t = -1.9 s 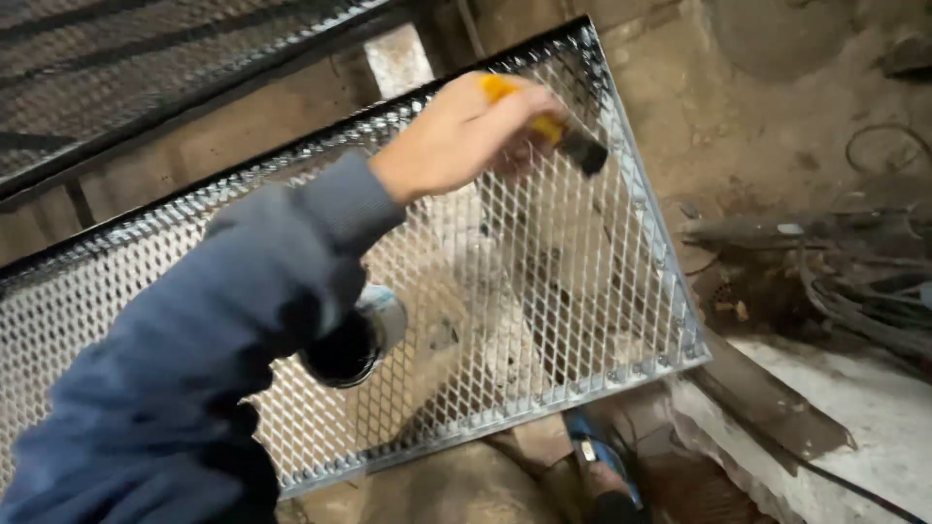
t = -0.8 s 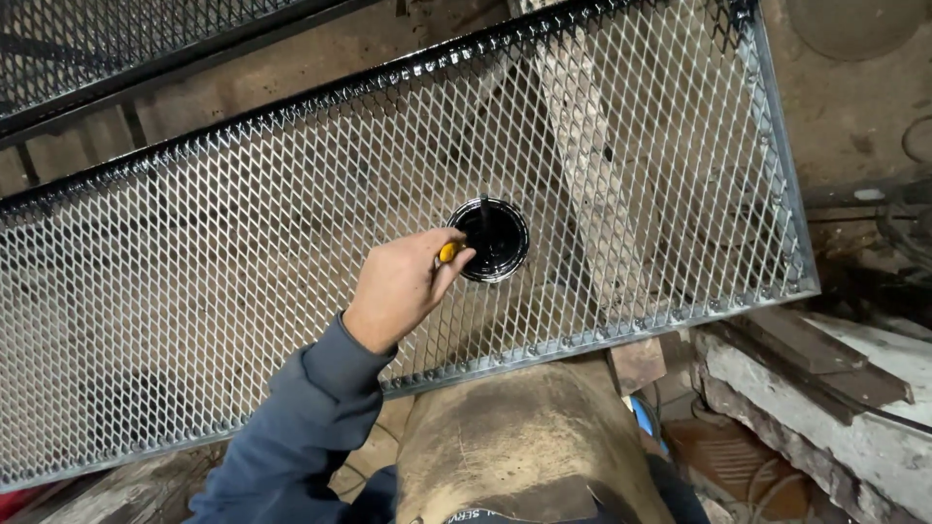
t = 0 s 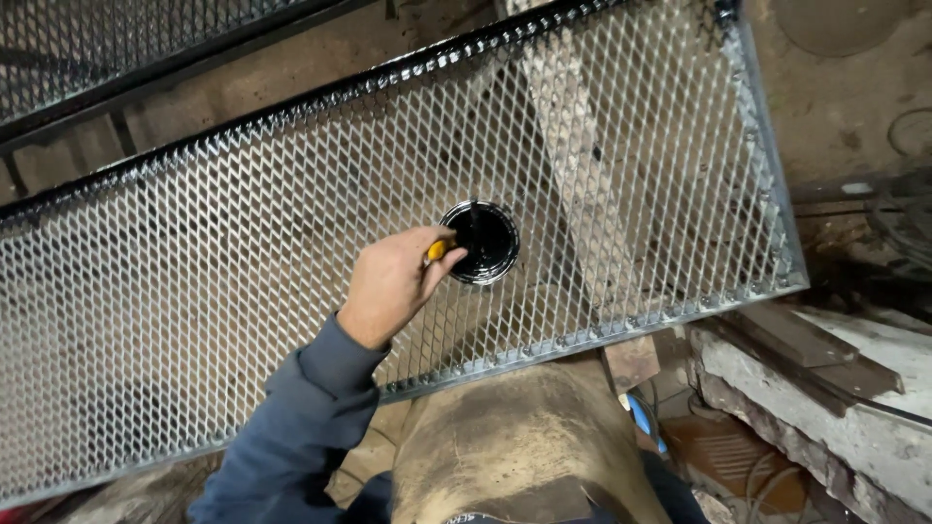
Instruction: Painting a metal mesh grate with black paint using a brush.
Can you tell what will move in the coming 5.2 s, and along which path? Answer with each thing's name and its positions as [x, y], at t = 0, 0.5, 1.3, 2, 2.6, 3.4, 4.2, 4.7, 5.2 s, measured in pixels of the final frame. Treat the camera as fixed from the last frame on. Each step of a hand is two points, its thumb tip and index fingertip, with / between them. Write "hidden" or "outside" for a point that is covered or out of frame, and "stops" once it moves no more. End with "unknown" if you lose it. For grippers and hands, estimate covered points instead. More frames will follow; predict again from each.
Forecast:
yellow-handled paintbrush: [449, 243] [362, 260] [684, 73] outside outside [304, 309] [410, 145] [419, 150] [425, 154]
open can of black paint: [479, 243] [479, 243] [479, 243] [479, 243] [469, 231] [459, 218] [451, 160] stops
left hand: [460, 255]/[448, 234] [291, 267]/[327, 266] [686, 73]/[681, 65] outside outside [254, 337]/[289, 312] [423, 154]/[413, 139] [426, 159]/[413, 144] [431, 163]/[419, 149]
right hand: [611, 421]/[608, 409] [633, 420]/[626, 416] [640, 462]/[630, 456] [649, 411]/[650, 405] [745, 365]/[747, 370] [474, 255]/[502, 168] [608, 284]/[673, 223] unknown

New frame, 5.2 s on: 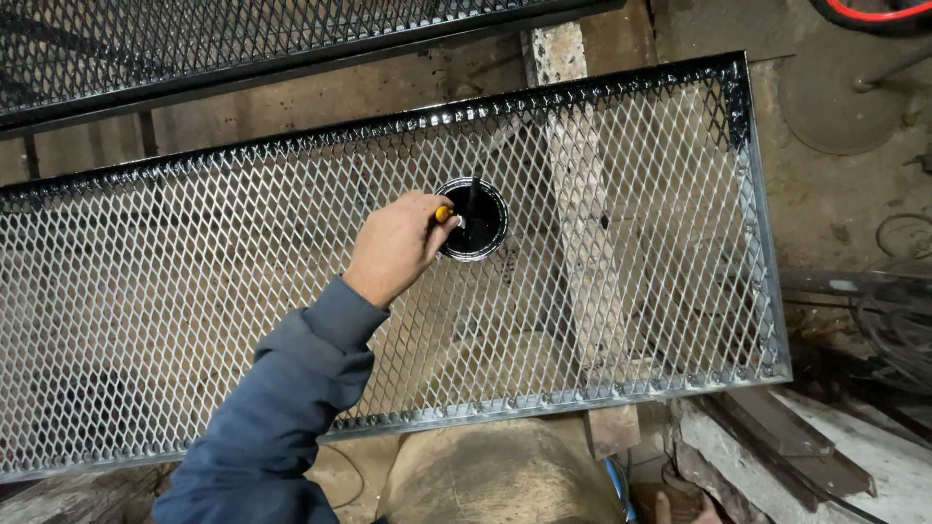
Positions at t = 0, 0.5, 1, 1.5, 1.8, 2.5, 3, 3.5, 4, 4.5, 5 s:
yellow-handled paintbrush: [450, 214] [450, 210] [390, 217] [630, 232] [756, 200] [749, 161] [740, 170] [746, 220] [756, 230] [770, 229] [741, 213]
left hand: [454, 224]/[444, 208] [453, 221]/[444, 205] [353, 195]/[361, 203] [623, 235]/[620, 222] [762, 204]/[757, 193] [760, 165]/[751, 161] [755, 170]/[740, 168] [744, 227]/[753, 215] [748, 240]/[764, 223] [766, 235]/[781, 221] [751, 217]/[751, 209]
right hand: [661, 490]/[706, 480] [663, 484]/[708, 483] [650, 481]/[688, 482] [620, 490]/[656, 486] [602, 493]/[636, 494] [600, 513]/[627, 507] [603, 508]/[620, 509] [604, 504]/[627, 508] [583, 501]/[614, 492] [594, 510]/[618, 500] [602, 510]/[620, 508]

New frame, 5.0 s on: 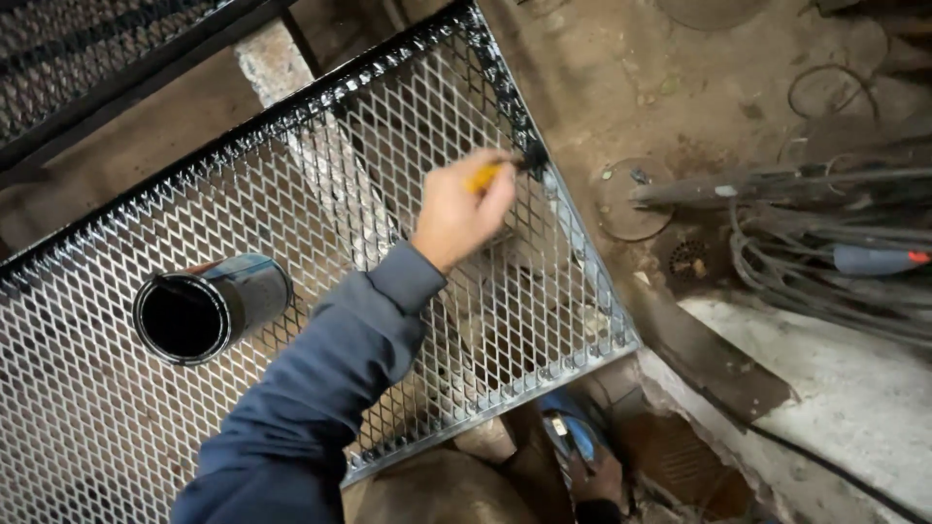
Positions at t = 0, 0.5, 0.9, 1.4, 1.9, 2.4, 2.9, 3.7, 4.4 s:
yellow-handled paintbrush: [501, 169] [491, 149] [481, 130] [474, 112] [504, 121] [489, 76] [491, 43] [104, 374] [166, 307]
left hand: [509, 170]/[513, 158] [496, 144]/[495, 136] [492, 126]/[489, 101] [484, 115]/[485, 89] [515, 136]/[501, 97] [500, 73]/[495, 78] [482, 60]/[488, 32] [118, 404]/[94, 386] [178, 306]/[156, 300]
right hand: [573, 453]/[596, 443] [577, 445]/[606, 436] [580, 439]/[607, 423] [589, 435]/[618, 420] [585, 440]/[605, 423] [580, 434]/[604, 415] [583, 430]/[612, 413] [592, 427]/[590, 408] [603, 427]/[598, 407]

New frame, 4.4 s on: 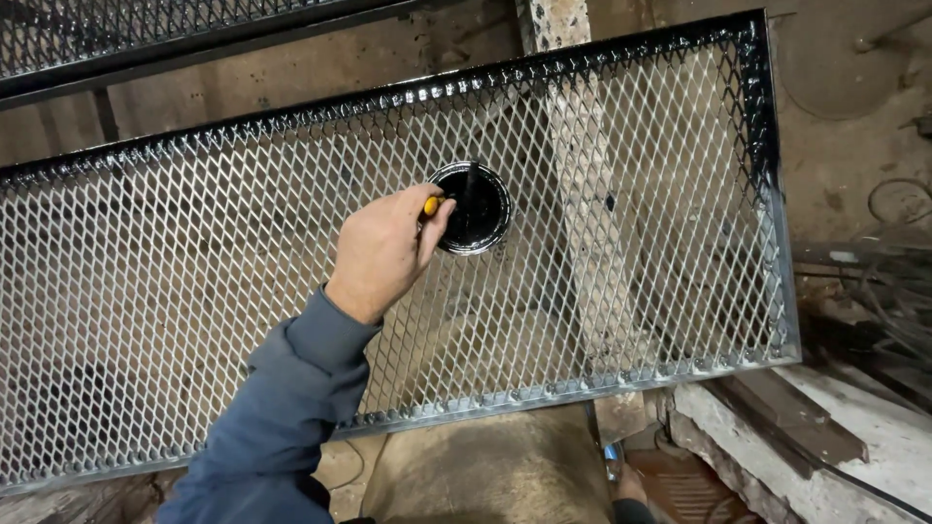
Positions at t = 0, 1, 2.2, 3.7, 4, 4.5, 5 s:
yellow-handled paintbrush: [440, 205] [390, 225] [812, 225] [795, 190] [775, 179] [784, 287] [764, 277]
left hand: [450, 209]/[435, 196] [331, 207]/[349, 223] [812, 231]/[815, 222] [799, 192]/[791, 176] [779, 183]/[772, 169] [779, 301]/[792, 291] [770, 289]/[769, 287]
right hand: [612, 476]/[612, 456] [602, 473]/[595, 463] [567, 521]/[575, 494] [566, 499]/[560, 486] [564, 494]/[557, 486] [575, 520]/[572, 496] [571, 510]/[572, 476]

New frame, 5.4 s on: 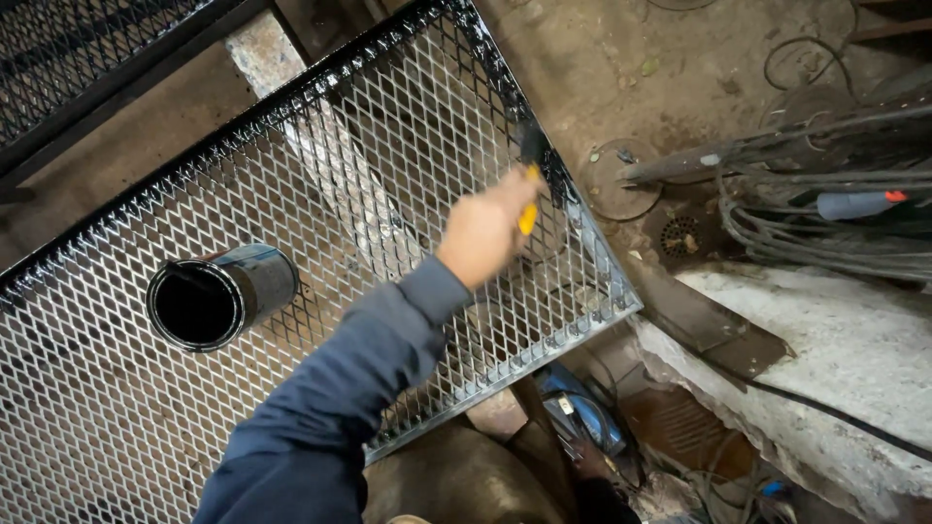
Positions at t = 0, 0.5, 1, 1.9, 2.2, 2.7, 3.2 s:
yellow-handled paintbrush: [532, 180] [536, 204] [529, 194] [560, 202] [566, 218] [546, 203] [519, 142]
left hand: [521, 213]/[538, 183] [534, 224]/[537, 199] [521, 189]/[519, 191] [575, 205]/[555, 203] [583, 225]/[562, 217] [557, 213]/[554, 202] [537, 165]/[535, 166]
right hand: [570, 462]/[559, 437] [583, 446]/[577, 430] [575, 442]/[576, 431] [565, 471]/[560, 447] [566, 457]/[558, 433] [568, 454]/[563, 428] [569, 444]/[563, 425]

